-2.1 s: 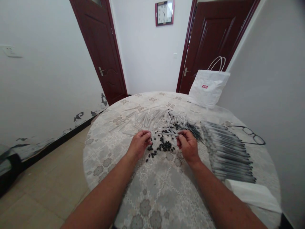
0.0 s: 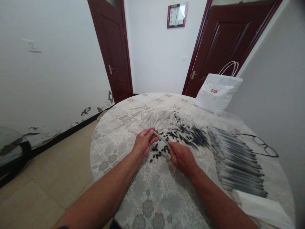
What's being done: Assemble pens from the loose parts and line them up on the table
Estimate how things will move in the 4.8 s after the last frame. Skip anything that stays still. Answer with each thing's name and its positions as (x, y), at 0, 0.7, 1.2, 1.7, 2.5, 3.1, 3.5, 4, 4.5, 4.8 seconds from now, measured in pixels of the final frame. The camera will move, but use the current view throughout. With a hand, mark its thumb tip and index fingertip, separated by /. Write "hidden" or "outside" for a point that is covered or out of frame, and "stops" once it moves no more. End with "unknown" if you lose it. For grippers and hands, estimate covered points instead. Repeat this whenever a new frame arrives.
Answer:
translucent pen with black refill: (162, 138) (164, 138) (191, 139) (224, 131) hidden hidden hidden hidden hidden hidden
left hand: (154, 131)/(154, 130) (159, 132)/(158, 131) (168, 143)/(168, 143) (165, 142)/(165, 142) (154, 135)/(156, 134) (152, 136)/(155, 134) (151, 138)/(152, 135) (152, 141)/(150, 140) (153, 136)/(156, 135) (156, 136)/(160, 132)
right hand: (170, 149)/(166, 144) (171, 146)/(169, 147) (193, 141)/(191, 140) (232, 135)/(228, 135) (176, 137)/(176, 136) (176, 136)/(176, 137) (178, 138)/(176, 135) (193, 136)/(191, 134) (197, 147)/(197, 148) (192, 150)/(190, 148)

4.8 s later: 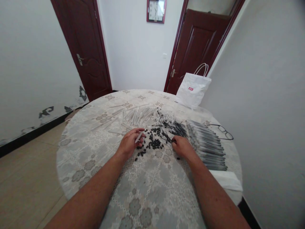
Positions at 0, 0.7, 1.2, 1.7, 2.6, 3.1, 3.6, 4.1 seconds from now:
translucent pen barrel: (139, 137) (140, 135) (169, 183) (152, 147) (153, 145) (154, 147) (142, 136) (143, 133)
thin black ink refill: (168, 137) (169, 137) (175, 134) (175, 133) (158, 150) (161, 145) (163, 137) (164, 133)
left hand: (140, 135)/(144, 130) (143, 131)/(145, 132) (174, 170)/(179, 183) (148, 135)/(153, 139) (161, 148)/(157, 153) (159, 144)/(158, 152) (137, 129)/(141, 132) (138, 129)/(142, 132)
right hand: (174, 144)/(173, 142) (175, 141)/(172, 141) (179, 135)/(177, 136) (180, 134)/(178, 135) (164, 137)/(162, 139) (165, 137)/(166, 138) (173, 132)/(174, 133) (177, 130)/(178, 131)

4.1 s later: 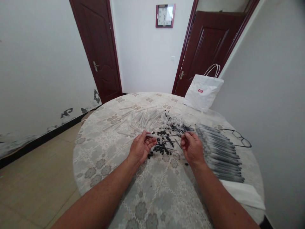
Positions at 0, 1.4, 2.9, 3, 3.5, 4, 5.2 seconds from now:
translucent pen barrel: (151, 135) (150, 136) (157, 139) (157, 139) (155, 140) (154, 140) (158, 142)
small black pen tip: hidden hidden (176, 151) (171, 147) (165, 143) (165, 143) hidden
left hand: (146, 131)/(149, 134) (148, 132)/(150, 136) (155, 138)/(155, 139) (156, 139)/(156, 139) (156, 139)/(155, 138) (158, 140)/(157, 139) (160, 141)/(159, 141)
right hand: (186, 134)/(187, 134) (177, 141)/(175, 140) (179, 154)/(177, 154) (173, 150)/(173, 149) (166, 145)/(166, 143) (166, 145)/(166, 143) (170, 143)/(169, 150)

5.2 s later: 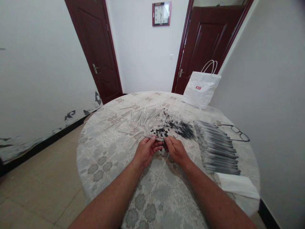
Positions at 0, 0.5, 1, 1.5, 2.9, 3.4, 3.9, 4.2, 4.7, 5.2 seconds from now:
translucent pen barrel: (155, 139) (156, 139) (157, 138) (156, 138) (181, 125) (181, 124) (168, 132) (165, 135) (165, 135) (156, 133)
left hand: (157, 138)/(156, 137) (156, 137)/(157, 138) (156, 137)/(156, 138) (156, 137)/(157, 138) (179, 155)/(181, 155) (173, 144)/(174, 141) (153, 137)/(151, 133) (153, 138)/(153, 135) (153, 138)/(154, 135) (146, 130)/(147, 128)
right hand: (167, 139)/(166, 146) (167, 139)/(166, 147) (166, 139)/(166, 145) (165, 140)/(166, 146) (192, 129)/(190, 126) (193, 128)/(191, 127) (182, 133)/(180, 131) (179, 135)/(176, 133) (176, 136)/(173, 134) (167, 140)/(164, 136)

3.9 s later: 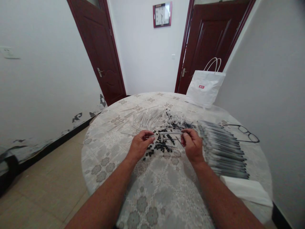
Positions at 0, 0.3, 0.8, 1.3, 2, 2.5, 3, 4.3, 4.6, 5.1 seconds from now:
translucent pen barrel: (170, 133) (166, 136) (166, 136) (158, 134) (159, 137) (188, 128) (213, 125) hidden hidden hidden
left hand: (154, 138)/(153, 135) (155, 139)/(155, 136) (155, 139)/(156, 136) (148, 131)/(148, 129) (151, 133)/(152, 132) (161, 141)/(162, 140) (159, 138)/(159, 139) (154, 136)/(155, 137) (155, 141)/(157, 140) (152, 141)/(155, 138)
right hand: (184, 134)/(182, 132) (181, 136)/(178, 134) (178, 137)/(176, 135) (169, 141)/(165, 137) (169, 140)/(167, 144) (190, 134)/(188, 134) (218, 130)/(217, 128) (182, 139)/(180, 138) (174, 144)/(173, 144) (172, 146)/(172, 146)

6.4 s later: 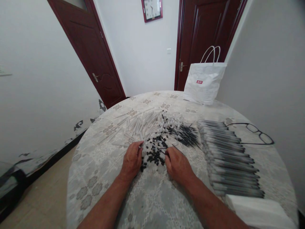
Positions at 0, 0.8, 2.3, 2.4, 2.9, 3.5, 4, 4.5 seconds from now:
translucent pen barrel: (142, 144) (143, 146) (150, 154) (150, 154) (157, 156) (152, 150) (151, 155) (143, 149)
left hand: (142, 150)/(144, 143) (144, 151)/(147, 146) (151, 159)/(156, 154) (152, 160)/(157, 155) (154, 160)/(158, 155) (148, 151)/(151, 148) (149, 155)/(152, 154) (140, 146)/(143, 147)
right hand: (167, 157)/(166, 157) (170, 149)/(171, 148) (178, 145)/(179, 139) (181, 144)/(181, 139) (171, 148)/(170, 145) (164, 153)/(166, 149) (160, 163)/(161, 157) (177, 145)/(177, 144)

